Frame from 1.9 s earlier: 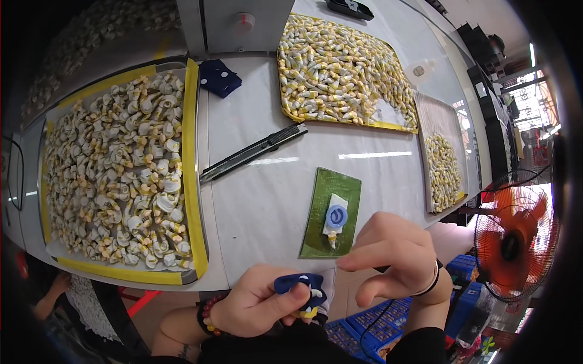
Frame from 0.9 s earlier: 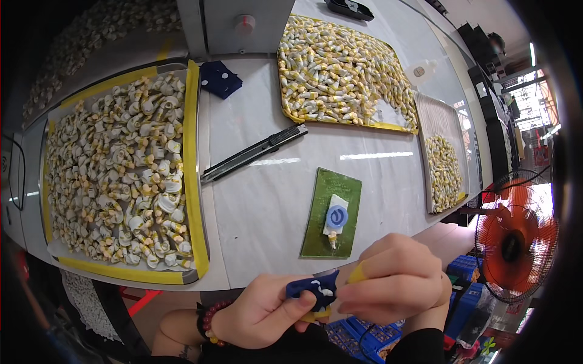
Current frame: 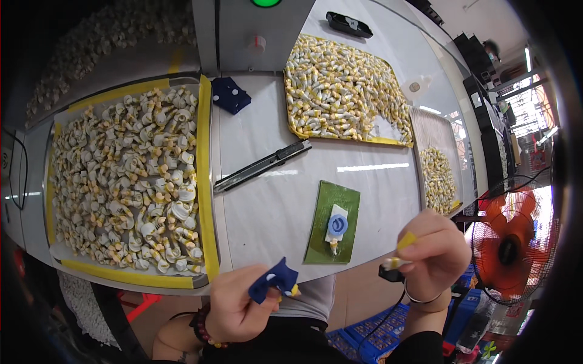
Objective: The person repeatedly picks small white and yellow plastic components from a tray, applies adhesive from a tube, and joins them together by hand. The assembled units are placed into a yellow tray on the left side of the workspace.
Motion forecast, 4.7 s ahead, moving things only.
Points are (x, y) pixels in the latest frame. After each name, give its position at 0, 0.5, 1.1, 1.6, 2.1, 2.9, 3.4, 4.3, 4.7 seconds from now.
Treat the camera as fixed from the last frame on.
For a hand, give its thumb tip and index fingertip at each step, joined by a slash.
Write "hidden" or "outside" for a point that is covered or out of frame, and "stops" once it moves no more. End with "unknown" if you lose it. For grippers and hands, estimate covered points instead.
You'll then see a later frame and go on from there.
navy polka-dot cloth: (274, 279) (279, 257) (293, 239) (279, 210) (264, 179) (245, 135) stops
white and yellow figurine torso: (291, 291) (297, 267) (306, 247) hidden hidden (289, 273) (287, 266) (294, 282) (300, 282)
small white and yellow plastic arm: hidden hidden hidden hidden hidden hidden (374, 241) (360, 238) (380, 260)
left hand: (273, 285)/(280, 284) (284, 260)/(294, 267) (288, 234)/(298, 246) (299, 188)/(315, 205) (292, 163)/(302, 156) (289, 271)/(290, 272) (272, 265)/(304, 257) (280, 294)/(297, 266) (293, 302)/(290, 273)

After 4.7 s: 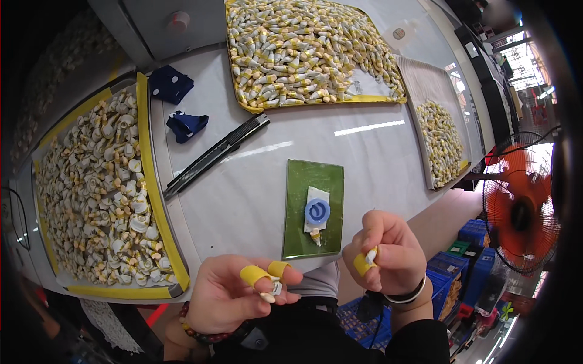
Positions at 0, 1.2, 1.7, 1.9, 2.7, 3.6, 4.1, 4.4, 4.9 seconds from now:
white and yellow figurine torso: (272, 289) (295, 331) (306, 327) (313, 330) (292, 313) (312, 324) (329, 325) (323, 319) (318, 324)
small white and yellow plastic arm: (371, 257) (311, 322) (313, 318) (313, 321) (303, 318) (322, 335) (345, 328) (337, 324) (328, 332)
left hand: (265, 313)/(261, 279) (301, 336)/(294, 309) (309, 329)/(306, 308) (307, 327)/(307, 312) (316, 325)/(300, 290) (310, 341)/(311, 314) (318, 346)/(313, 311) (315, 341)/(308, 306) (306, 336)/(301, 311)
right hand: (379, 248)/(365, 246) (320, 315)/(324, 315) (320, 317)/(325, 317) (311, 320)/(330, 316) (320, 318)/(329, 310) (322, 330)/(322, 317) (343, 330)/(340, 315) (332, 328)/(329, 314) (313, 329)/(324, 317)

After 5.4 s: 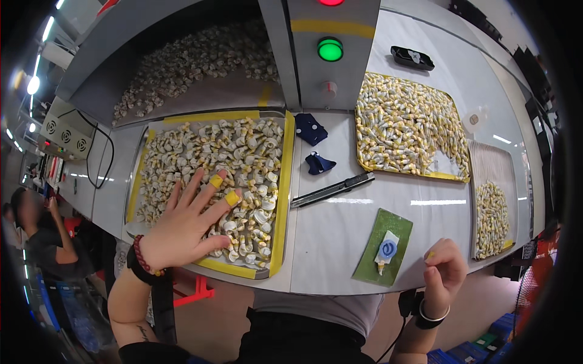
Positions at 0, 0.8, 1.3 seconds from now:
left hand: (225, 240)/(234, 195) (222, 76)/(221, 65) (219, 79)/(223, 72)
right hand: (425, 267)/(429, 263) (425, 265)/(426, 263) (458, 227)/(463, 217)

